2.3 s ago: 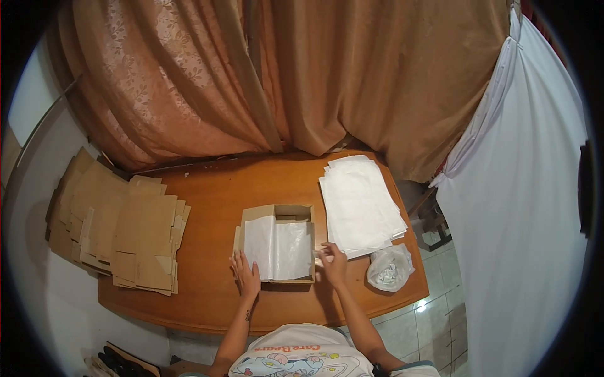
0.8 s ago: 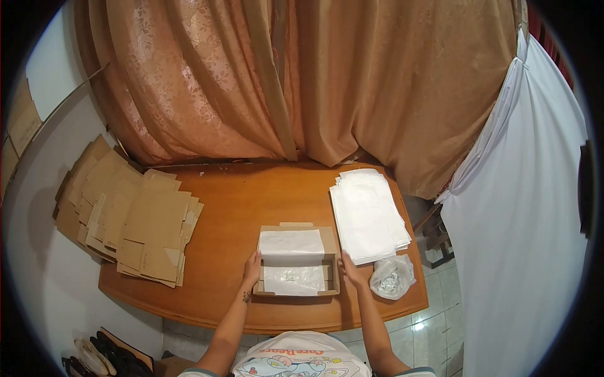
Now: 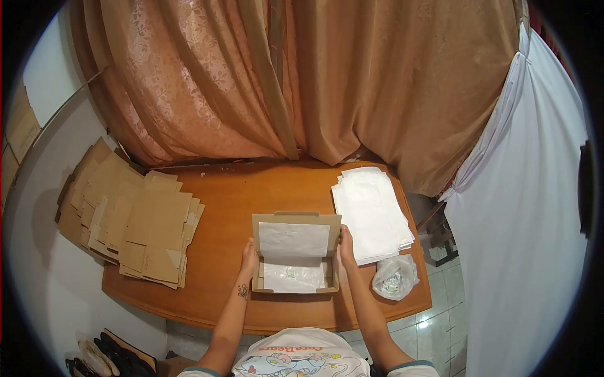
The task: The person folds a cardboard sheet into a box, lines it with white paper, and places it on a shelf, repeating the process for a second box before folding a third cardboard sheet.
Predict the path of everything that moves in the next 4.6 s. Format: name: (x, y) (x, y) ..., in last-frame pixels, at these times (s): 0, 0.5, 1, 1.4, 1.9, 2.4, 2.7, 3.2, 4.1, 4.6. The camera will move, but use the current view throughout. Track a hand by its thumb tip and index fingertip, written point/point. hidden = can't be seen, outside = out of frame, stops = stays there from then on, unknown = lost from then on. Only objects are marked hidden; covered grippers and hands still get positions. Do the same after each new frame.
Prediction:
brown cardboard box: (295, 258) (294, 273) (293, 273) (293, 274) (246, 274) (230, 278) (169, 234) hidden hidden hidden
left hand: (257, 241)/(262, 244) (241, 276)/(251, 267) (254, 284)/(248, 272) (255, 289)/(246, 278) (251, 297)/(233, 295) (241, 296)/(220, 287) (193, 284)/(155, 260) unknown
right hand: (344, 226)/(334, 224) (318, 286)/(335, 259) (316, 292)/(327, 275) (317, 294)/(326, 276) (282, 292)/(282, 284) (251, 281)/(244, 267) (203, 251)/(197, 229) unknown

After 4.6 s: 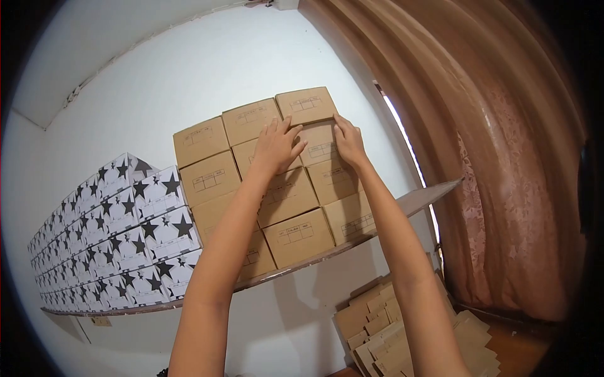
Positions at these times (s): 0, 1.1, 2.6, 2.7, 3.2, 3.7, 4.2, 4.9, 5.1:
brown cardboard box: (464, 344) outside hidden hidden hidden hidden hidden hidden hidden
left hand: (303, 142)/(297, 126) outside/(419, 371) unknown
right hand: (334, 124)/(332, 113) (467, 373)/(471, 364) unknown

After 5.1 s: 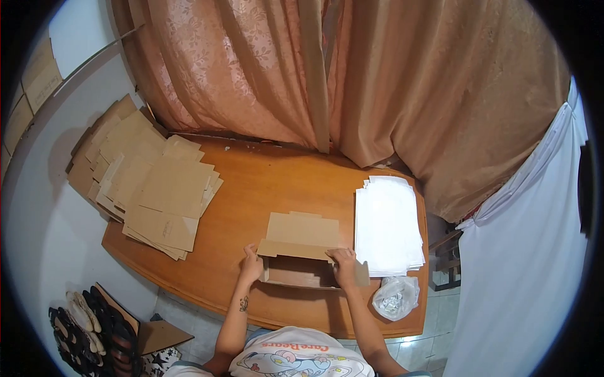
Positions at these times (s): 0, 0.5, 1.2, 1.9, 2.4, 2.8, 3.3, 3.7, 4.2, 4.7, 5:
left hand: (257, 259)/(249, 245) (286, 268)/(269, 248) (281, 271)/(272, 245) (281, 264)/(256, 235) (283, 270)/(259, 239) (292, 266)/(284, 233) (298, 266)/(300, 242) (297, 265)/(300, 242) (267, 258)/(261, 244) (274, 276)/(256, 251) (277, 272)/(258, 249)
right hand: (336, 260)/(329, 254) (337, 263)/(331, 255) (334, 263)/(331, 256) (336, 265)/(331, 258) (333, 271)/(331, 261) (355, 274)/(364, 260) (333, 276)/(328, 268) (329, 278)/(323, 269) (330, 282)/(331, 269) (324, 276)/(333, 260) (325, 270)/(334, 262)

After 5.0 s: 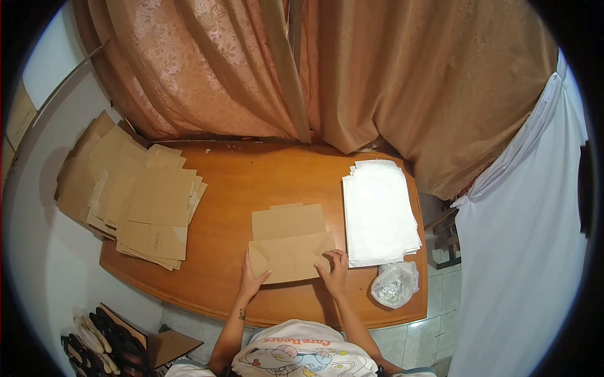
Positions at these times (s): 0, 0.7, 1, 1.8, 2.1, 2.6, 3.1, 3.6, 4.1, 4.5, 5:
brown cardboard box: (291, 250) (292, 249) (292, 245) (300, 236) (298, 237) (285, 225) (291, 249) (292, 248) (292, 248) (294, 247) (266, 246)
white paper sheet: (379, 213) (379, 213) (379, 213) (379, 213) (379, 213) (379, 213) (379, 213) (383, 213) (382, 214) (378, 222) (316, 245)
left hand: (270, 271)/(248, 250) (258, 265)/(249, 253) (245, 264)/(253, 259) (255, 248)/(248, 240) (257, 255)/(247, 245) (268, 259)/(254, 244) (250, 256)/(253, 233) (249, 254)/(255, 232) (249, 255)/(255, 233) (251, 257)/(255, 235) (257, 260)/(260, 245)
right hand: (317, 265)/(326, 255) (332, 259)/(343, 249) (334, 265)/(336, 251) (293, 277)/(288, 248) (298, 266)/(303, 239) (301, 214)/(291, 191) (321, 239)/(318, 226) (349, 264)/(359, 245) (353, 256)/(353, 252) (358, 241)/(354, 236) (283, 282)/(279, 277)

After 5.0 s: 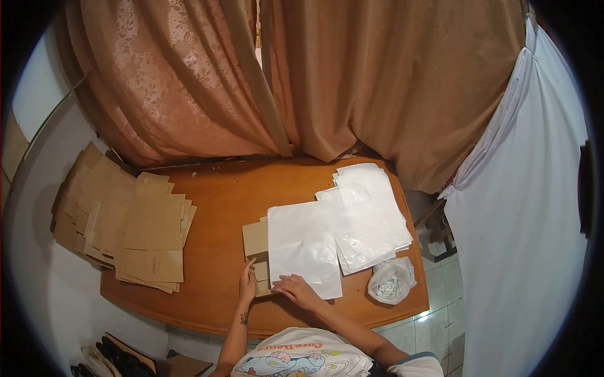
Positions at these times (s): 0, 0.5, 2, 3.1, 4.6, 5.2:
brown cardboard box: (260, 259) (288, 257) (292, 257) (307, 265) (300, 267) (298, 265)
white paper sheet: (304, 251) (290, 256) (300, 264) (300, 264) (300, 264) hidden
small silica gel packet: hidden hidden hidden (384, 275) (314, 272) hidden
left hand: (252, 274)/(253, 260) (259, 270)/(255, 260) (265, 277)/(255, 256) (269, 278)/(270, 258) (252, 242)/(258, 230) (282, 285)/(254, 259)
right hand: (280, 292)/(275, 288) (277, 291)/(270, 287) (355, 264)/(351, 258) (376, 275)/(381, 274) (338, 240)/(338, 230) (317, 287)/(329, 274)

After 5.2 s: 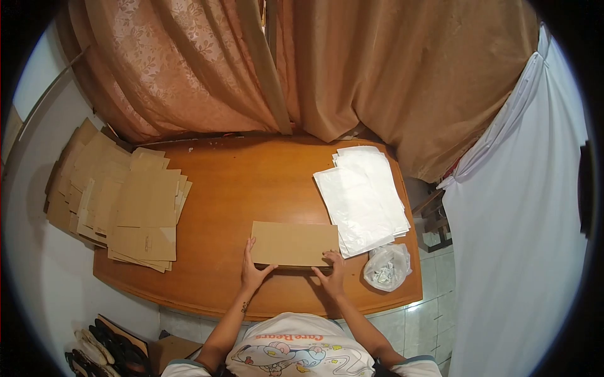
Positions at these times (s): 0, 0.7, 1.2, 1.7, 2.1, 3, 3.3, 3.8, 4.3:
brown cardboard box: (294, 245) (288, 242) (258, 239) (178, 201) (65, 120) (30, 89) (29, 93) stops
left hand: (277, 265)/(249, 238) (259, 259)/(254, 248) (275, 281)/(262, 264) (203, 253)/(176, 232) (82, 178)/(60, 157) unknown
right hand: (313, 269)/(325, 257) (309, 277)/(310, 269) (294, 239)/(291, 233) (217, 212)/(215, 194) (96, 116)/(99, 104) (51, 71)/(55, 54) (51, 86)/(47, 74) (67, 111)/(56, 100) (165, 191)/(164, 180)

